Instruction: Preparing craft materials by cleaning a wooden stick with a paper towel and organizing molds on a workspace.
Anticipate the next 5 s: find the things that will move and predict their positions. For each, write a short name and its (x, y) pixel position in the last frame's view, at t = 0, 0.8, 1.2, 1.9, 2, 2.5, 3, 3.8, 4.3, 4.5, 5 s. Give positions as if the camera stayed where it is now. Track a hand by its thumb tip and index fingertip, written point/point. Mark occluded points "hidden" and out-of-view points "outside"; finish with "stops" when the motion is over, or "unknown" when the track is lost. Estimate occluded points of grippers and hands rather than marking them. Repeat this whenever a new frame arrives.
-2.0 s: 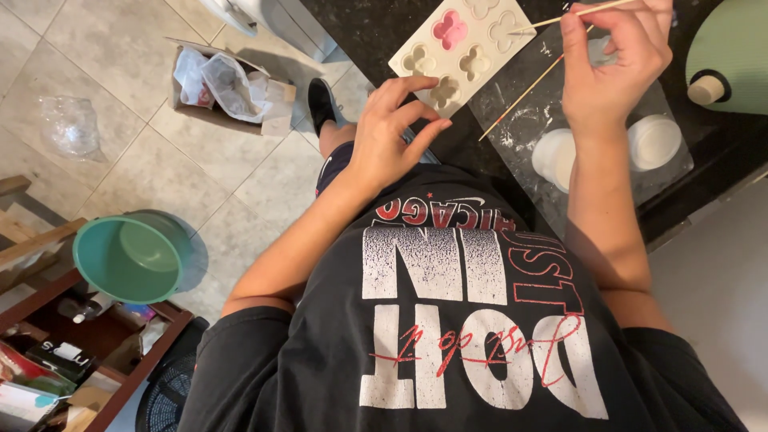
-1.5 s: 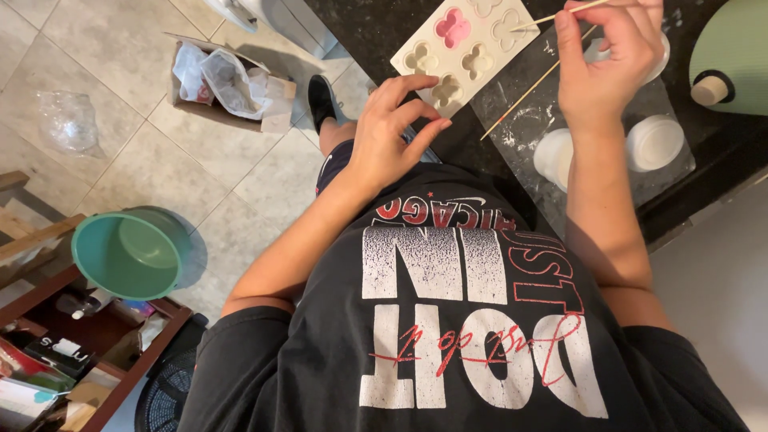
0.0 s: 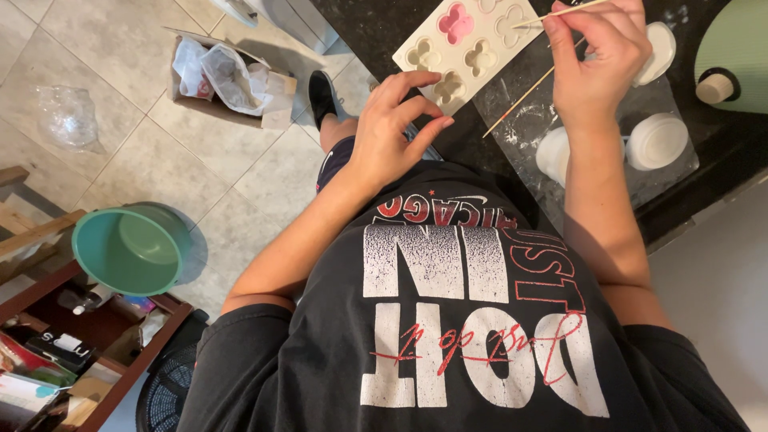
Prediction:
red-stained wooden skewer: (538, 82) (538, 82) (538, 82) (538, 82) (538, 82) (538, 82) (538, 82) (550, 70) (511, 67) (507, 66) (504, 64)
left hand: (449, 119)/(437, 117) (449, 119)/(438, 117) (449, 119)/(437, 117) (451, 118)/(439, 116) (453, 113)/(441, 108) (559, 75)/(563, 37) (549, 72)/(565, 13) (524, 62)/(569, 9) (512, 59)/(569, 7) stops
right hand: (549, 9)/(553, 20) (548, 14)/(554, 20) (544, 6)/(549, 19) (540, 10)/(551, 20) (540, 9)/(549, 20) (554, 11)/(552, 17) (556, 8)/(554, 17) (503, 110)/(509, 127) (488, 111)/(494, 116) (486, 108)/(496, 109) (483, 108)/(498, 107)

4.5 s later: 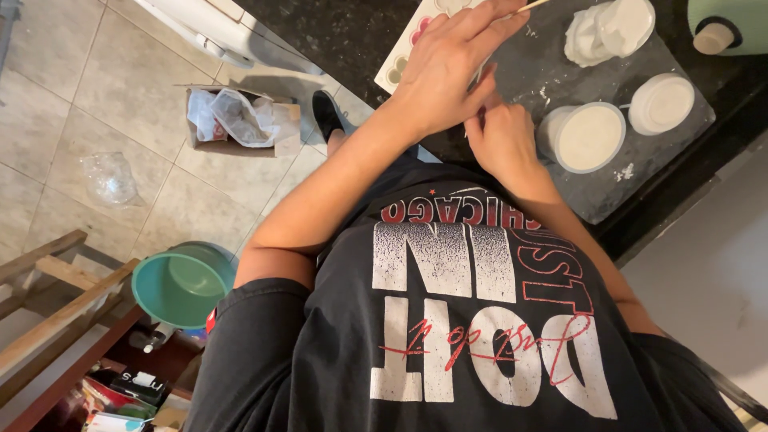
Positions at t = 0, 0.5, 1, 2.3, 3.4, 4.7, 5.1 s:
plain wooden skewer: (533, 5) (530, 4) (531, 5) (524, 9) (536, 14) (541, 21) (541, 21)
left hand: (480, 70)/(524, 16) (476, 69)/(521, 13) (478, 68)/(521, 15) (483, 68)/(524, 12) (482, 72)/(521, 26) (362, 127)/(350, 149) outside
right hand: (473, 112)/(484, 110) (470, 112)/(486, 108) (466, 115)/(486, 106) (468, 104)/(484, 119) (469, 104)/(485, 114) (608, 83)/(601, 98) (576, 119)/(577, 120)

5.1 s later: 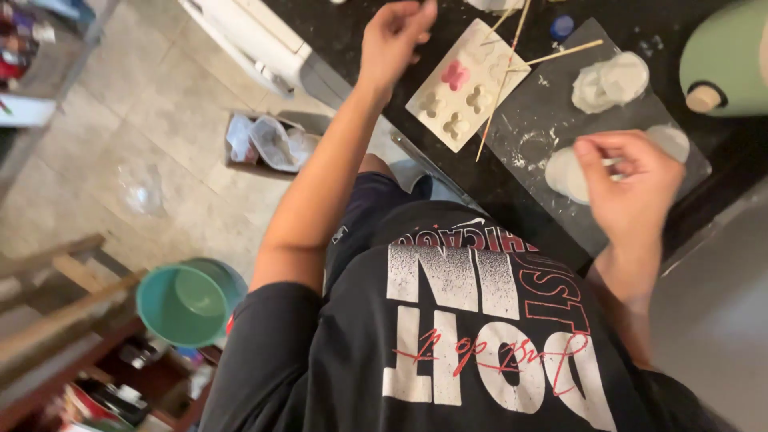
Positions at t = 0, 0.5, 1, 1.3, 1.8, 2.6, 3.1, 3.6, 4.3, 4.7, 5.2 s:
white paper towel: hidden outside (343, 37) (324, 54) (338, 85) (364, 154) (367, 152) (378, 147) (383, 134) (400, 127) (407, 128)
left hand: (430, 16)/(424, 18) outside (328, 91)/(340, 75) (322, 105)/(342, 105) (346, 128)/(358, 133) (393, 191)/(399, 183) (391, 188)/(396, 177) (403, 182)/(408, 173) (386, 169)/(386, 164) (400, 172)/(404, 170) (402, 168)/(405, 171)
right hand: (583, 142)/(584, 142) (438, 162)/(438, 155) (325, 86)/(331, 53) (324, 96)/(321, 87) (344, 124)/(344, 125) (400, 188)/(394, 185) (405, 190)/(400, 195) (415, 187)/(419, 189) (392, 176)/(390, 171) (404, 166)/(400, 171) (410, 156)/(403, 165)

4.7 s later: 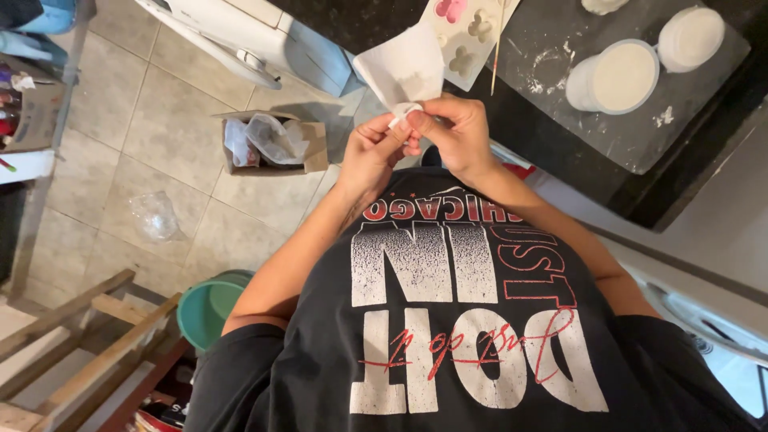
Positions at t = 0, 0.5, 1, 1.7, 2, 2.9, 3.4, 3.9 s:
white paper towel: (402, 72) (410, 71) (438, 104) (716, 149) (701, 145) (671, 129) stops
left hand: (412, 122)/(415, 120) (412, 117)/(416, 121) (445, 155)/(443, 149) (496, 169)/(504, 151) (496, 168)/(505, 150) (486, 156)/(494, 139) (489, 144)/(494, 129) (445, 128)/(446, 115)
right hand: (415, 112)/(413, 119) (420, 99)/(414, 112) (450, 140)/(448, 132) (681, 167)/(691, 160) (673, 150)/(676, 168) (733, 158)/outside outside outside

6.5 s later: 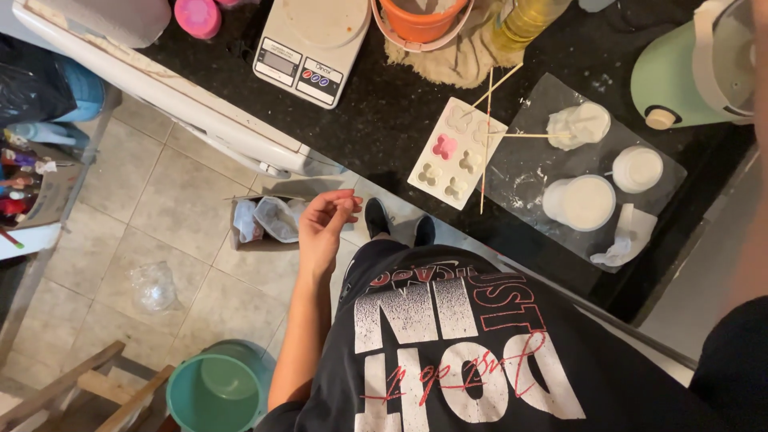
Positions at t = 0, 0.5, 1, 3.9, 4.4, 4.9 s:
beige cloth rag: (456, 60) (456, 60) (456, 60) (375, 14) (311, 71) (223, 151)
bottle of yellow oil: (523, 22) (523, 22) hidden (585, 53) stops
left hand: (351, 200)/(352, 190) (360, 190)/(361, 180) (360, 155)/(362, 144) outside unknown

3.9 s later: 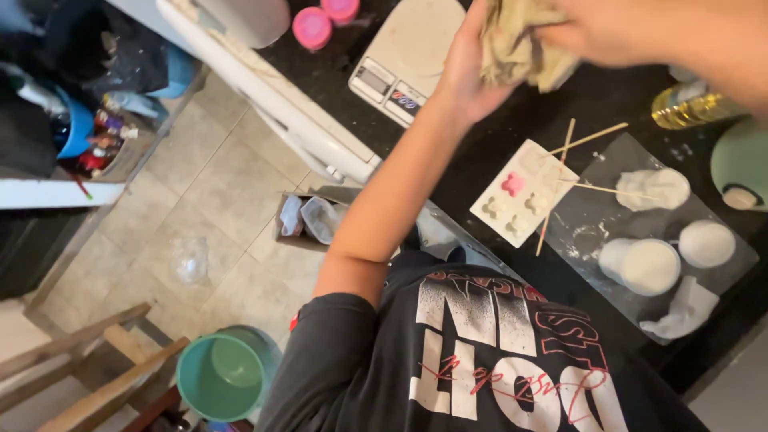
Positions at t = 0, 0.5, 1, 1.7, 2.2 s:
beige cloth rag: (526, 42) (476, 79) (406, 131) (412, 236) (426, 243)

